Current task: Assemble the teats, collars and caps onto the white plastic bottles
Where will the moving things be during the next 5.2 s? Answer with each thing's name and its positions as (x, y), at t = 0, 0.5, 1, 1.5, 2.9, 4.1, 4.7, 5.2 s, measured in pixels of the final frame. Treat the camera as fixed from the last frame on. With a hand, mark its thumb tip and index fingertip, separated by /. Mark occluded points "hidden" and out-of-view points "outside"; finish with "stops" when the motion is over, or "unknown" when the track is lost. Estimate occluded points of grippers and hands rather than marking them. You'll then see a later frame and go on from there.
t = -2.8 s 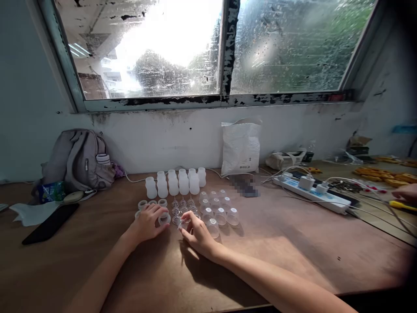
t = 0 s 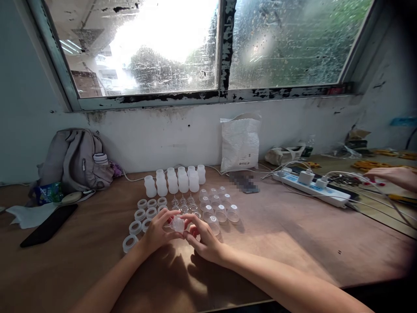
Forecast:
white screw collar: (178, 224) (180, 224) (181, 223) (183, 223) (184, 231) (196, 215) (198, 220) (193, 217)
clear silicone teat: (179, 224) (181, 222) (182, 220) (184, 221) (183, 228) (201, 211) (202, 215) (197, 212)
white plastic bottle: (150, 187) (150, 187) (150, 187) (150, 187) (147, 181) (179, 233) (181, 236) (176, 232)
left hand: (183, 235)/(180, 214) (182, 233)/(176, 224) (179, 231)/(178, 220) (176, 226)/(181, 222) (151, 179)/(145, 174) (181, 215)/(190, 228) (184, 218)/(193, 233) (181, 215)/(189, 226)
right hand: (185, 235)/(181, 220) (182, 232)/(180, 215) (184, 225)/(180, 212) (183, 228)/(180, 215) (183, 241)/(181, 225) (204, 227)/(191, 209) (199, 214)/(201, 214) (199, 215)/(204, 217)

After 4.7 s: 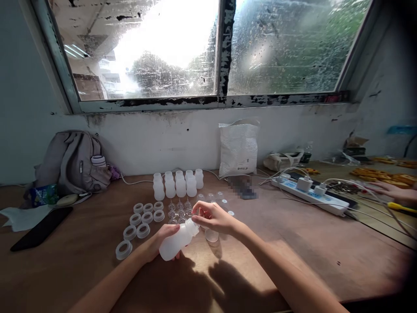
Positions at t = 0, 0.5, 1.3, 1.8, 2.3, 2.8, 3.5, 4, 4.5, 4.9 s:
white screw collar: (192, 227) (187, 223) (190, 230) (187, 226) (187, 218) (189, 225) (188, 212) (185, 205) (192, 209) (191, 210)
clear silicone teat: (197, 222) (192, 218) (195, 226) (193, 224) (190, 213) (191, 217) (190, 207) (187, 197) (198, 205) (197, 208)
white plastic bottle: (175, 243) (170, 239) (173, 244) (175, 232) (176, 234) (184, 252) (183, 222) (181, 223) (179, 220) (178, 216)
clear dome cap: (212, 235) (212, 235) (212, 235) (212, 235) (212, 235) (212, 235) (212, 235) (207, 230) (204, 198) (203, 205)
left hand: (179, 224)/(187, 239) (175, 220)/(184, 233) (179, 227)/(186, 238) (178, 241)/(180, 219) (180, 231)/(183, 219) (191, 260)/(196, 251) (192, 227)/(187, 217) (186, 223)/(184, 211) (182, 218)/(181, 213) (175, 211)/(176, 209)
right hand: (193, 220)/(195, 220) (193, 222)/(198, 224) (192, 224)/(207, 227) (190, 226)/(207, 227) (189, 223)/(195, 219) (184, 230)/(175, 233) (185, 220)/(184, 206) (210, 230)/(208, 221) (212, 203)/(211, 193) (209, 210)/(209, 201)

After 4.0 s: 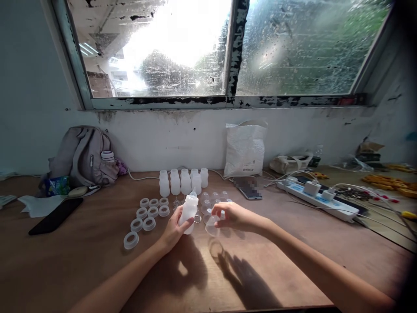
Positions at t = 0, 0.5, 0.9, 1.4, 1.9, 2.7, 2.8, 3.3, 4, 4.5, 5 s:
white screw collar: (192, 201) (199, 204) (198, 205) (200, 208) (205, 218) (214, 235) (214, 236) (215, 241) (217, 242) (221, 236) (192, 189)
clear silicone teat: (194, 193) (205, 201) (204, 204) (206, 207) (210, 218) (220, 239) (220, 240) (221, 245) (223, 245) (226, 237) (190, 186)
white plastic bottle: (188, 217) (185, 214) (185, 211) (186, 212) (189, 218) (197, 232) (197, 233) (199, 238) (200, 241) (203, 239) (191, 207)
clear dome cap: (213, 225) (212, 194) (210, 201) (209, 206) (214, 216) (225, 236) (225, 237) (225, 241) (227, 241) (230, 234) (194, 184)
left hand: (192, 217)/(191, 207) (189, 213)/(187, 208) (182, 206)/(182, 204) (183, 207)/(183, 207) (187, 213)/(186, 213) (191, 216)/(193, 225) (191, 217)/(193, 226) (190, 222)/(192, 234) (187, 225)/(193, 236) (204, 244)/(206, 232) (193, 215)/(193, 203)
right hand: (216, 226)/(213, 218) (218, 200)/(217, 190) (215, 207)/(215, 198) (214, 212)/(212, 202) (210, 225)/(204, 212) (213, 218)/(212, 225) (212, 220)/(212, 227) (210, 225)/(212, 233) (210, 228)/(214, 236) (210, 220)/(215, 230) (225, 199)/(223, 208)

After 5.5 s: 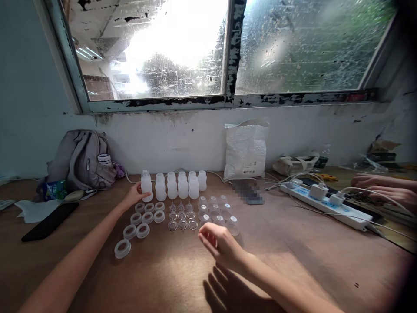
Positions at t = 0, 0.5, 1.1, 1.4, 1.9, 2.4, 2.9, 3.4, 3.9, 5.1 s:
white screw collar: (123, 249) (123, 249) (118, 252) (142, 235) (172, 221) (171, 221) (168, 218) (170, 223) (172, 224) (176, 218)
clear silicone teat: (173, 224) (173, 224) (173, 224) (170, 224) (177, 223) (175, 219) (172, 216) (174, 220) (177, 222) (179, 215)
left hand: (151, 193)/(147, 185) (150, 194)/(142, 185) (126, 254)/(123, 241) (150, 238)/(149, 223) (180, 221)/(177, 212) (179, 221)/(176, 212) (178, 220)/(175, 210) (179, 224)/(179, 212) (181, 227)/(181, 214) (176, 215)/(182, 212)
right hand: (201, 237)/(201, 242) (196, 254)/(193, 259) (174, 241)/(170, 225) (170, 226)/(169, 220) (172, 231)/(171, 226) (178, 223)/(177, 214) (180, 225)/(179, 211) (184, 216)/(178, 211) (178, 224)/(175, 217) (183, 212)/(179, 214)

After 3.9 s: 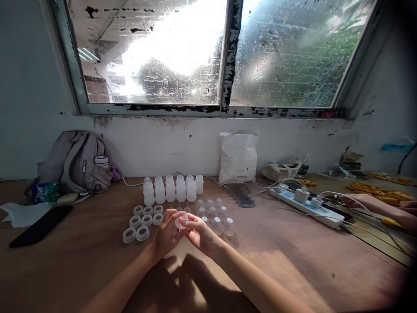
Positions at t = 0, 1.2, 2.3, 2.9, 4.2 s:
left hand: (185, 227)/(185, 214) (181, 216)/(186, 214) (180, 217)/(182, 219) (179, 219)/(184, 220) (184, 222)/(185, 216)
right hand: (184, 223)/(181, 217) (188, 213)/(183, 214) (187, 216)/(184, 220) (189, 217)/(186, 224) (189, 212)/(183, 210)

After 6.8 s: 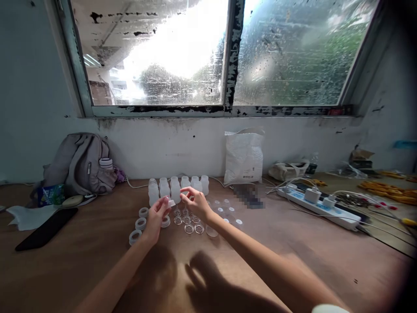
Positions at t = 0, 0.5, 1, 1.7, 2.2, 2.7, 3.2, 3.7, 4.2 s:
white screw collar: (170, 203) (147, 204) (160, 206) (182, 221) (185, 225) (191, 227) (192, 227) (199, 229) (201, 236)
clear silicone teat: (169, 201) (146, 201) (160, 202) (182, 215) (184, 219) (191, 221) (192, 222) (201, 223) (206, 230)
white plastic bottle: (165, 190) (164, 196) (180, 231) (182, 240) (185, 242) (191, 241) (192, 242) (188, 256) (184, 260)
left hand: (167, 201)/(168, 199) (146, 199)/(146, 198) (158, 203)/(157, 200) (186, 223)/(184, 212) (198, 246)/(195, 222) (201, 254)/(204, 236) (204, 257)/(205, 243) (187, 268)/(197, 260) (184, 261)/(193, 268)
right hand: (180, 198)/(179, 194) (165, 190)/(163, 190) (184, 222)/(181, 218) (188, 234)/(186, 216) (195, 236)/(190, 222) (193, 237)/(197, 224) (200, 240)/(190, 220) (207, 244)/(197, 223) (211, 256)/(196, 230)

